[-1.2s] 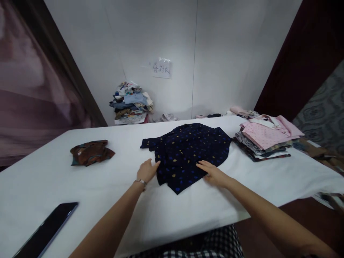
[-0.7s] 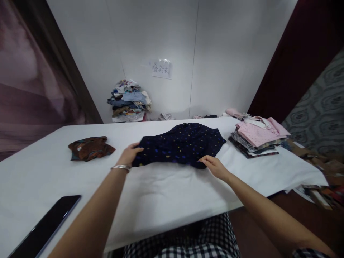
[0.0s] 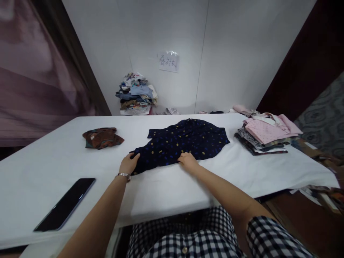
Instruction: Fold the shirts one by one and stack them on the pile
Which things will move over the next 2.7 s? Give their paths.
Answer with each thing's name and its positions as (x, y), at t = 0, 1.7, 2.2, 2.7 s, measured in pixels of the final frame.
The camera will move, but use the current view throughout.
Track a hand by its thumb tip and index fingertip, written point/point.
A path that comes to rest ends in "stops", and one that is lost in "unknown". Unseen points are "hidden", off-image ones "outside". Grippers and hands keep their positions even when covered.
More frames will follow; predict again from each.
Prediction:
navy shirt with blue and yellow dots: (182, 143) (189, 150) stops
left hand: (138, 154)/(134, 153) (129, 159)/(131, 158) (152, 171)/(152, 160) (183, 177)/(190, 165)
right hand: (179, 163)/(176, 161) (228, 164)/(222, 162) (224, 162)/(220, 159) (237, 177)/(235, 177)

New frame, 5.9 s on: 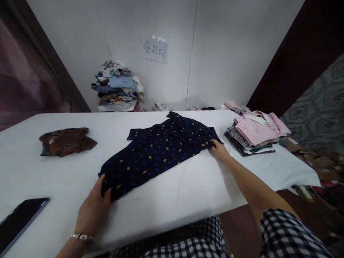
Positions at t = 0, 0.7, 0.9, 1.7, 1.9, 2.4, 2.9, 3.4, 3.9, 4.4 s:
navy shirt with blue and yellow dots: (164, 145) (166, 154) (170, 159) (170, 160) (170, 160) (170, 160) (167, 163) (165, 161) (172, 159) (172, 159)
left hand: (111, 187)/(102, 174) (90, 183)/(88, 176) (100, 188)/(100, 179) (123, 185)/(122, 173) (125, 187)/(124, 175) (129, 179)/(126, 168) (132, 180)/(129, 168) (133, 180)/(130, 168) (167, 162)/(166, 153) (155, 152)/(154, 150)
right hand: (211, 146)/(209, 141) (227, 152)/(227, 151) (234, 157)/(234, 155) (213, 165)/(210, 157) (217, 166)/(215, 159) (215, 155)/(212, 152) (187, 132)/(188, 133) (171, 154)/(170, 157) (173, 185)/(166, 178) (208, 172)/(203, 165)

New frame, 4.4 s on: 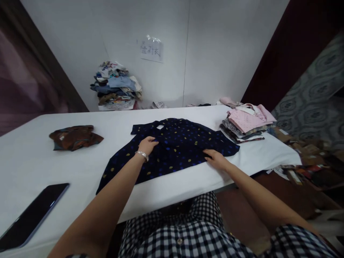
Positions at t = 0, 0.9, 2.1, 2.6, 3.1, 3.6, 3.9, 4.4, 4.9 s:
navy shirt with blue and yellow dots: (173, 147) (173, 149) (170, 149) (174, 152) (171, 146) (164, 143) (162, 145) (162, 145) (166, 145)
left hand: (158, 142)/(157, 140) (121, 125)/(122, 121) (108, 161)/(104, 165) (146, 141)/(137, 141) (136, 131)/(133, 132) (135, 153)/(135, 148) (142, 178)/(145, 162) (140, 183)/(141, 172) (126, 170)/(137, 165)
right hand: (205, 158)/(200, 152) (218, 138)/(215, 137) (223, 137)/(224, 134) (207, 135)/(212, 130) (201, 126)/(203, 126) (222, 136)/(222, 133) (231, 152)/(234, 147) (233, 155)/(236, 150) (226, 147)/(220, 143)

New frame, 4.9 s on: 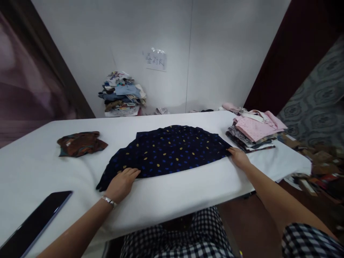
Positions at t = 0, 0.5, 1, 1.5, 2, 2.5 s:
navy shirt with blue and yellow dots: (169, 151) (171, 154) (176, 159) (176, 160) (167, 157) (171, 156)
left hand: (130, 177)/(140, 172) (128, 186)/(138, 178) (147, 132)/(147, 132) (147, 117)/(148, 116) (145, 94)/(149, 92) (163, 101)/(163, 98)
right hand: (232, 153)/(225, 149) (230, 152)/(224, 148) (194, 157)/(191, 149) (193, 156)/(191, 148) (194, 135)/(192, 130) (175, 96)/(174, 95)

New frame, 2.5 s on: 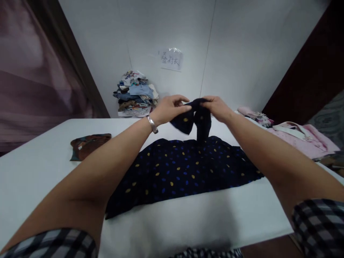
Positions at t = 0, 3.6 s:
left hand: (185, 109)/(185, 105) (180, 171)/(180, 158)

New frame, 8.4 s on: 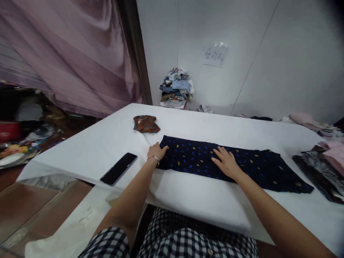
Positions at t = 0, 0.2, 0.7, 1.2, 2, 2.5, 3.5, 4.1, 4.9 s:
navy shirt with blue and yellow dots: (226, 163) (226, 163) (231, 165) (249, 170) (245, 168) (240, 166) (247, 168) (250, 167) (248, 168)
left hand: (166, 146)/(160, 146) (170, 147)/(164, 145) (169, 146)/(168, 144) (214, 137)/(209, 131) (190, 148)/(187, 144) (193, 147)/(187, 144) (213, 136)/(207, 132) (214, 151)/(208, 149) (213, 152)/(209, 151)
right hand: (213, 158)/(213, 150) (202, 163)/(203, 154) (202, 163)/(203, 154) (226, 151)/(225, 146) (206, 156)/(210, 146) (210, 158)/(212, 149) (228, 147)/(216, 144) (245, 162)/(243, 156) (240, 158)/(241, 154)

